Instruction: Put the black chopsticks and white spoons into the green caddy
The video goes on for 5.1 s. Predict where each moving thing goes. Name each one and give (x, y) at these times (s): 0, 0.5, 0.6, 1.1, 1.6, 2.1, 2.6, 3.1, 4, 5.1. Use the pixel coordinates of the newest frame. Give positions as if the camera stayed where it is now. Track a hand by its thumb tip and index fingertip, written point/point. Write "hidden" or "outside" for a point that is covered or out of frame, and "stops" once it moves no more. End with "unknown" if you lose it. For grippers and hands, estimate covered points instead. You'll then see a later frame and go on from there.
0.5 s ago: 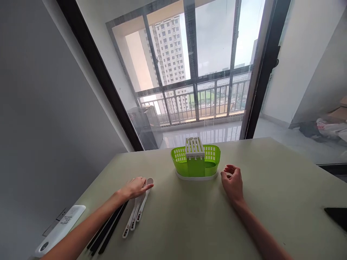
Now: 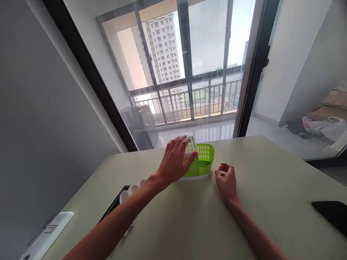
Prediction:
green utensil caddy: (196, 162) (171, 159) (160, 159) (139, 162) stops
left hand: (195, 154)/(192, 142) (171, 152)/(173, 144) (157, 152)/(160, 145) (164, 165)/(165, 156) (200, 178)/(208, 183) stops
right hand: (217, 170)/(221, 166) (218, 171)/(222, 166) (218, 171)/(222, 166) (211, 174)/(210, 172) (194, 194)/(192, 198) (193, 193)/(192, 197) stops

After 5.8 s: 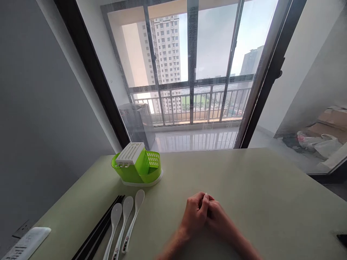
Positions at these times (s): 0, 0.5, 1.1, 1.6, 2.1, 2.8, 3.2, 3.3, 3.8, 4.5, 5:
pair of black chopsticks: (95, 229) (95, 229) (85, 247) (80, 251) (118, 247) (188, 242) (194, 242) (195, 245) outside stops
pair of black chopsticks: (99, 230) (99, 230) (89, 246) (85, 246) (127, 239) (184, 229) (187, 229) (188, 229) (184, 251) stops
pair of black chopsticks: (104, 231) (104, 231) (93, 251) (88, 246) (130, 238) (184, 229) (188, 228) (189, 229) (187, 251) stops
white soup spoon: (113, 229) (113, 229) (113, 229) (113, 229) (113, 229) (113, 229) (113, 229) (113, 229) (113, 229) (113, 229) (121, 224)
left hand: (208, 195)/(217, 202) (129, 220)/(130, 211) (91, 255)/(88, 237) (81, 253)/(86, 247) unknown
right hand: (199, 211)/(198, 217) (202, 214)/(197, 218) (202, 214)/(197, 218) (202, 214)/(197, 218) (202, 215)/(196, 218) (200, 203)/(195, 191) (202, 204)/(194, 194) (203, 206)/(194, 195) (206, 201)/(199, 195) stops

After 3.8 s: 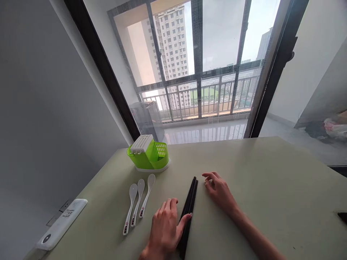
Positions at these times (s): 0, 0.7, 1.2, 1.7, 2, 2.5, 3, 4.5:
white soup spoon: (131, 207) (131, 207) (137, 202) (147, 195) (154, 192) (204, 190) (214, 195) (215, 218)
two white soup spoons: (144, 199) (144, 199) (146, 196) (152, 192) (159, 188) (211, 187) (219, 195) (223, 217)
left hand: (184, 212)/(178, 205) (129, 208)/(123, 207) (149, 193)/(140, 203) (151, 196)/(149, 204) (158, 192)/(157, 202) (208, 193)/(208, 201) (217, 202)/(214, 201) (146, 150)/(145, 142)
right hand: (207, 181)/(201, 177) (207, 181)/(202, 178) (207, 182)/(202, 179) (207, 181)/(203, 179) (206, 180)/(202, 179) (212, 171)/(207, 168) (216, 174)/(211, 176) (213, 183)/(207, 182)

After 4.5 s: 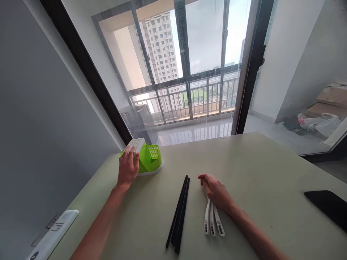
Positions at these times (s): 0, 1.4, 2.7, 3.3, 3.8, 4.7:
green utensil caddy: (142, 159) (200, 156) stops
pair of black chopsticks: (177, 212) (177, 212) (159, 206) (149, 187) (148, 173) (167, 170)
left hand: (139, 154)/(137, 146) (167, 177)/(166, 186) (168, 200)/(168, 199) (153, 185)/(155, 186) (155, 176)/(157, 178) (175, 186)/(177, 186)
right hand: (203, 180)/(198, 181) (209, 171)/(208, 164) (229, 170)/(230, 158) (187, 176)/(182, 168) (149, 164)/(150, 154) (164, 159)/(167, 165)

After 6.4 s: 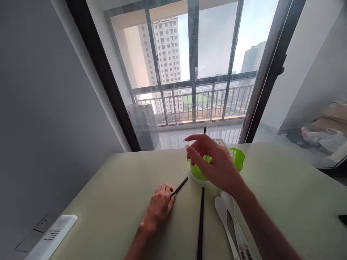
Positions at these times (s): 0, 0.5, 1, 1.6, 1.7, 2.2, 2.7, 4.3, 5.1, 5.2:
pair of black chopsticks: (170, 196) (164, 194) (166, 178) (181, 187) (181, 186) (176, 177) (169, 143) (203, 143) stops
pair of black chopsticks: (201, 223) (201, 223) (201, 223) (201, 223) (201, 223) (201, 223) (201, 223) (201, 223) (170, 199) (168, 193)
left hand: (173, 196)/(174, 195) (165, 192)/(168, 192) (171, 180)/(170, 179) (184, 190)/(185, 188) (184, 191)/(185, 188) (181, 183)/(180, 180) (167, 137)/(166, 136) (189, 171)/(185, 173) (171, 201)/(174, 203) (170, 192)/(172, 195)
right hand: (188, 149)/(185, 144) (199, 151)/(194, 148) (198, 153)/(194, 154) (178, 171)/(182, 178) (178, 170)/(184, 178) (180, 171)/(177, 172) (196, 161)/(195, 172) (230, 139)/(224, 133) (216, 150)/(208, 147) (214, 151)/(207, 150)

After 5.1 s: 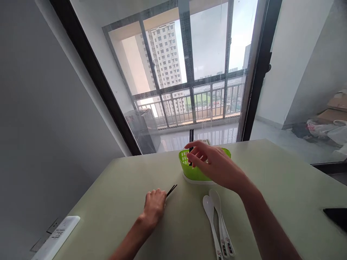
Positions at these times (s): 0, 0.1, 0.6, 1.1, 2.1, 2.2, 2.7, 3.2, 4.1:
pair of black chopsticks: (160, 200) (158, 195) (158, 158) (159, 159) (185, 148) (185, 148) (188, 147) stops
white soup spoon: (212, 225) (212, 225) (212, 225) (212, 225) (212, 225) (212, 225) (212, 225) (212, 225) (180, 163)
left hand: (162, 201)/(166, 203) (161, 193)/(163, 196) (158, 157)/(158, 156) (153, 156)/(152, 154) (188, 145)/(184, 144) (188, 145)/(185, 144) (165, 151)/(164, 152) (155, 179)/(158, 181) (159, 182)/(162, 186)
right hand: (188, 154)/(184, 151) (187, 155)/(184, 154) (174, 172)/(171, 167) (176, 170)/(181, 184) (211, 142)/(206, 140) (212, 141)/(207, 139) (209, 144)/(204, 143) (209, 198)/(203, 192) (190, 146)/(191, 143)

